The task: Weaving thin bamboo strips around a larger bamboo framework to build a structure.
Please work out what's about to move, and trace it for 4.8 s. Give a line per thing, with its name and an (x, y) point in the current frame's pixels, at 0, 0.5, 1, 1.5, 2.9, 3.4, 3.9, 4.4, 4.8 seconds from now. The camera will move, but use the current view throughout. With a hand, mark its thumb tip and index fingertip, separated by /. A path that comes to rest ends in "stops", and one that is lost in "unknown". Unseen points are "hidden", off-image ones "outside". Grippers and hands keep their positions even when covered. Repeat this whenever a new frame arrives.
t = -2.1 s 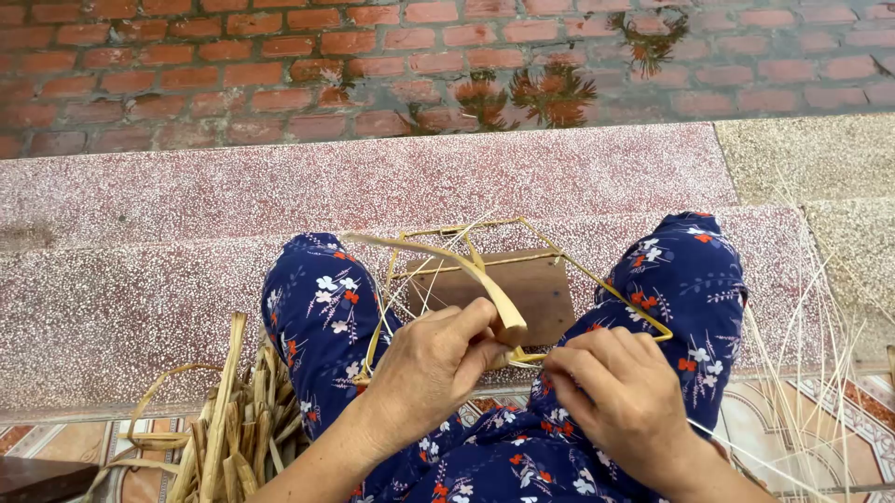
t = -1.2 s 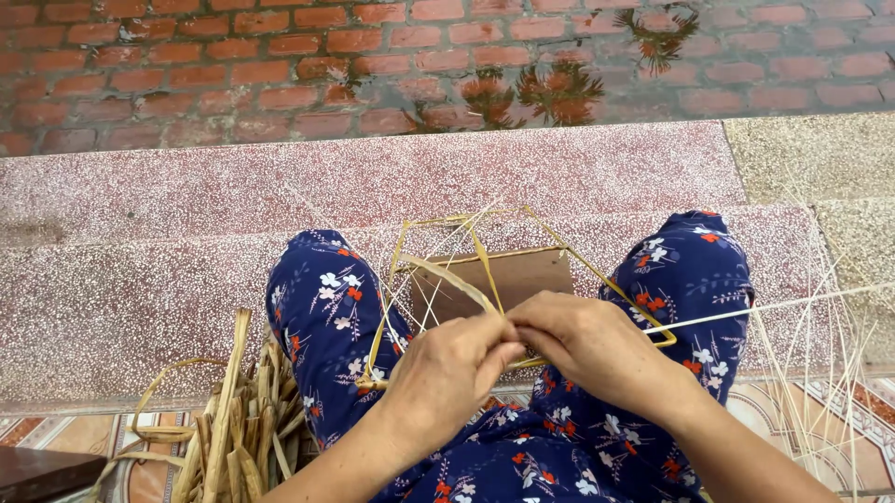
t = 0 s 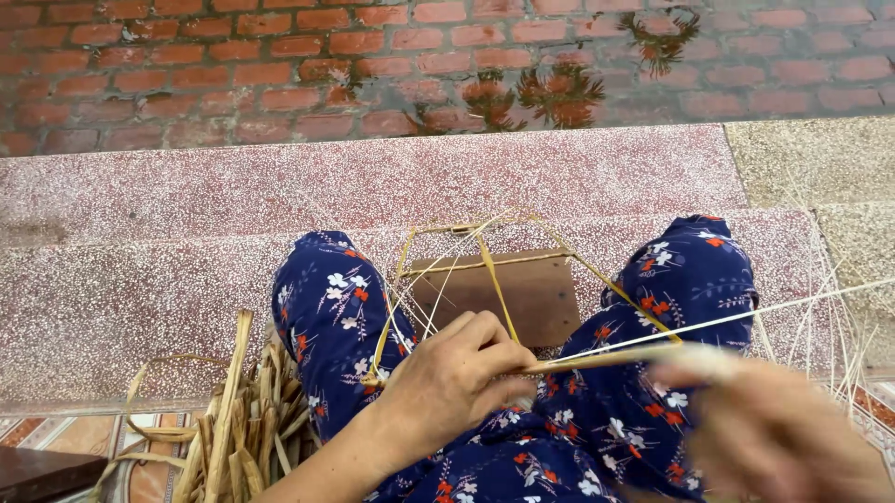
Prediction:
wide flat tan fibre strip: (615, 358) (567, 306) (568, 405) (528, 310) (673, 373) (576, 305) (594, 391) (670, 344) (625, 269)
thin white bamboo strip: (727, 319) (728, 318) (734, 322) (739, 321) (423, 125) (512, 154) (529, 155) (495, 154) (520, 272)
left hand: (531, 395)/(528, 369) (540, 349)/(521, 351) (528, 394)/(538, 370) (533, 357)/(515, 340) (543, 341)/(538, 340) (569, 351)/(544, 339) (551, 326)/(536, 310) (563, 341)/(572, 247) (574, 356)/(551, 360)
right hand: (746, 374)/(680, 381) (562, 400)/(577, 327) (587, 426)/(589, 458) (614, 394)/(591, 369) (762, 403)/(699, 413) (609, 411)/(589, 395) (623, 389)/(615, 412) (711, 362)/(647, 354) (649, 274)/(596, 269)

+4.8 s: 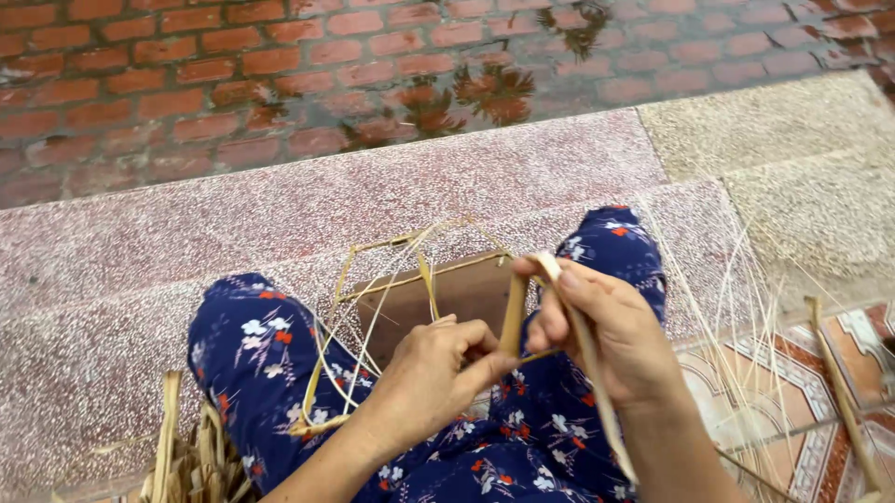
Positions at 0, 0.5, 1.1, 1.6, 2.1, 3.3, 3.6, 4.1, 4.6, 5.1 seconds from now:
yellow basket frame with brown base board: (436, 310) (445, 314) (445, 309) (445, 308) (444, 310) (423, 314) (415, 317) (427, 313) stops
wide flat tan fibre strip: (545, 268) (487, 305) (489, 304) (489, 301) (508, 284) (496, 314) (497, 237) (504, 303) (523, 351) (549, 376)
thin white bamboo strip: hidden hidden (748, 349) (768, 350) (751, 405) (534, 308) (667, 318) (640, 297) (601, 314) (606, 313)
left hand: (509, 360)/(490, 367) (502, 344)/(481, 366) (503, 345)/(481, 374) (502, 345)/(482, 372) (497, 350)/(491, 352) (499, 349)/(487, 328) (509, 350)/(499, 339) (512, 344)/(494, 337) (515, 345)/(504, 348) (504, 376)/(519, 354)
right hand: (567, 271)/(521, 271) (754, 328)/(749, 328) (734, 401)/(746, 415) (765, 393)/(773, 396) (887, 416)/(889, 402) (553, 305)/(541, 298) (543, 335)/(533, 332) (539, 352)/(531, 347) (537, 398)/(533, 352) (572, 373)/(565, 406)

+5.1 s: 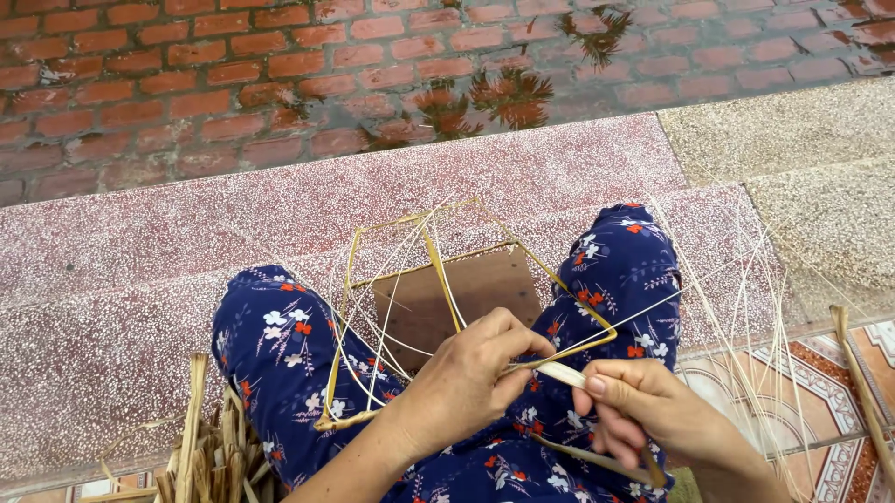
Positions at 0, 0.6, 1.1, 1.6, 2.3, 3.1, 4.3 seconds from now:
wide flat tan fibre strip: (571, 377) (554, 343) (579, 390) (609, 400) (554, 296) (627, 361) (595, 382)
thin white bamboo strip: (636, 316) (648, 314) (644, 312) (612, 279) (528, 275) hidden hidden
left hand: (529, 374)/(545, 353) (545, 343)/(540, 335) (564, 334)/(551, 337) (569, 326)/(559, 333) (559, 332)/(538, 327) (570, 343)/(544, 331) (558, 314)/(567, 229)
right hand: (594, 376)/(587, 409) (574, 399)/(563, 353) (585, 403)/(570, 406) (651, 420)/(632, 425) (622, 368)/(598, 353) (651, 363)/(621, 381) (614, 400)/(603, 413)

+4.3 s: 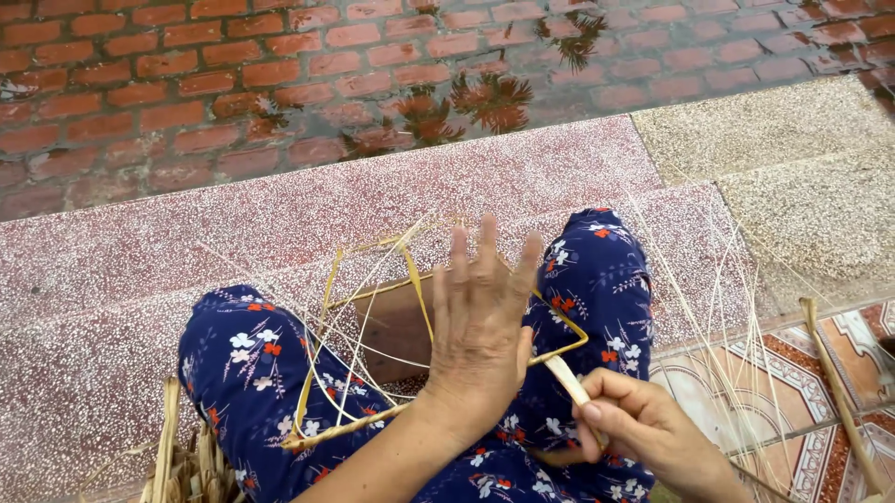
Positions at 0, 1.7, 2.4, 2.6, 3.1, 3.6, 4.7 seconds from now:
wide flat tan fibre strip: (571, 384) (525, 263) (487, 273) (496, 271) (491, 274) (501, 265) (507, 308)
thin white bamboo strip: hidden hidden (601, 302) (599, 321) (610, 320) (563, 344) (640, 296)
left hand: (527, 321)/(529, 238) (545, 349)/(529, 347) (545, 354)/(536, 336) (547, 351)/(539, 337) (542, 344)/(536, 325) (548, 342)/(529, 336) (542, 340)/(528, 354)
right hand: (589, 402)/(580, 415) (888, 319)/(880, 313) (655, 307)/(634, 294) (650, 315)/(629, 308) (660, 302)/(639, 298) (582, 348)/(576, 334) (554, 397)/(555, 352)

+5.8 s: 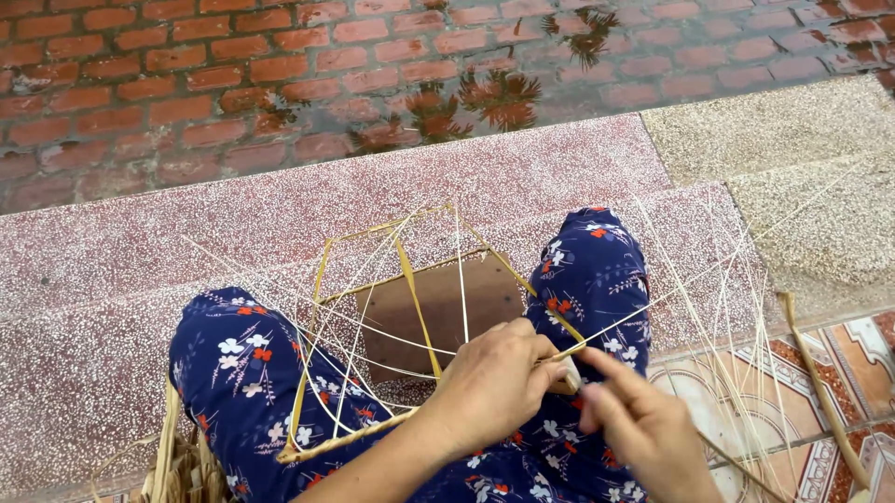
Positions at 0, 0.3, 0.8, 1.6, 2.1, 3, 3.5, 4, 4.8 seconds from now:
wide flat tan fibre strip: (571, 374) (596, 374) (542, 296) (599, 377) (615, 284) (588, 358) (601, 319) (573, 333) (589, 337)
thin white bamboo strip: (657, 300) (661, 302) (667, 294) (642, 300) (472, 146) (329, 222) (434, 305) (293, 170) (276, 194)
left hand: (564, 368)/(552, 372) (557, 373)/(556, 354) (560, 358)/(554, 350) (592, 318)/(578, 325) (559, 317)/(559, 295) (574, 339)/(579, 340) (573, 350)/(568, 341) (578, 349)/(568, 339) (571, 350)/(575, 346)
right hand: (593, 394)/(582, 364) (634, 390)/(624, 402) (632, 314)/(590, 322) (617, 379)/(605, 362) (606, 302)/(592, 291) (585, 379)/(587, 366) (621, 306)/(623, 296) (597, 282)/(590, 262) (607, 313)/(598, 297)

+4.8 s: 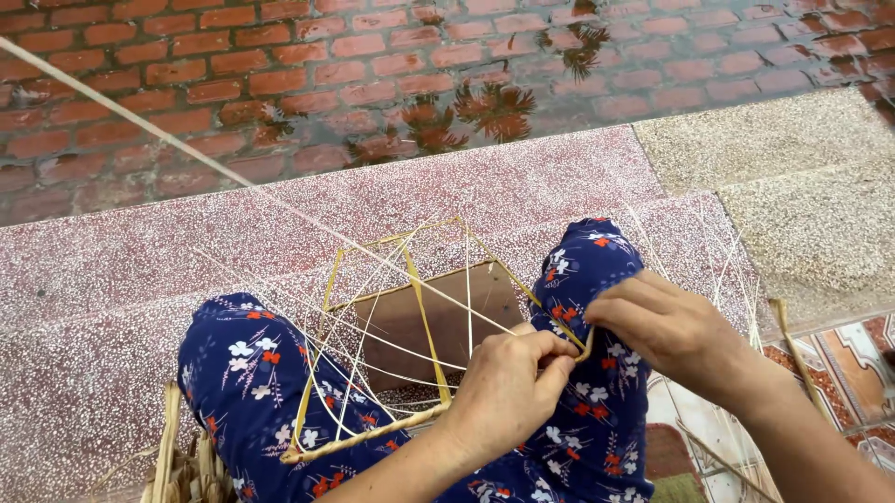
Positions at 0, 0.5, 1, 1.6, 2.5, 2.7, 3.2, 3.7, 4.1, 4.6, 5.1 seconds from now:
wide flat tan fibre strip: (587, 345) (545, 325) (573, 345) (553, 364) (579, 348) (584, 341) (572, 341) (569, 343) stops
thin white bamboo strip: (280, 204) (333, 246) (301, 221) (353, 354) (477, 293) (481, 291) (381, 372) stops
left hand: (570, 358)/(573, 354) (552, 342)/(551, 349) (558, 344)/(553, 343) (543, 343)/(545, 361) (563, 342)/(552, 342) (566, 342)/(552, 341) (565, 340)/(553, 332) (563, 344)/(557, 345) (561, 331)/(554, 329) (571, 348)/(543, 342) (561, 349)/(544, 346)
right hand: (604, 321)/(596, 306) (559, 345)/(548, 331) (581, 373)/(557, 324) (566, 341)/(560, 324) (601, 350)/(597, 337) (606, 328)/(600, 317) (582, 334)/(576, 321) (578, 342)/(577, 336) (581, 340)/(579, 334) (581, 337)/(576, 331) (575, 340)/(570, 332)

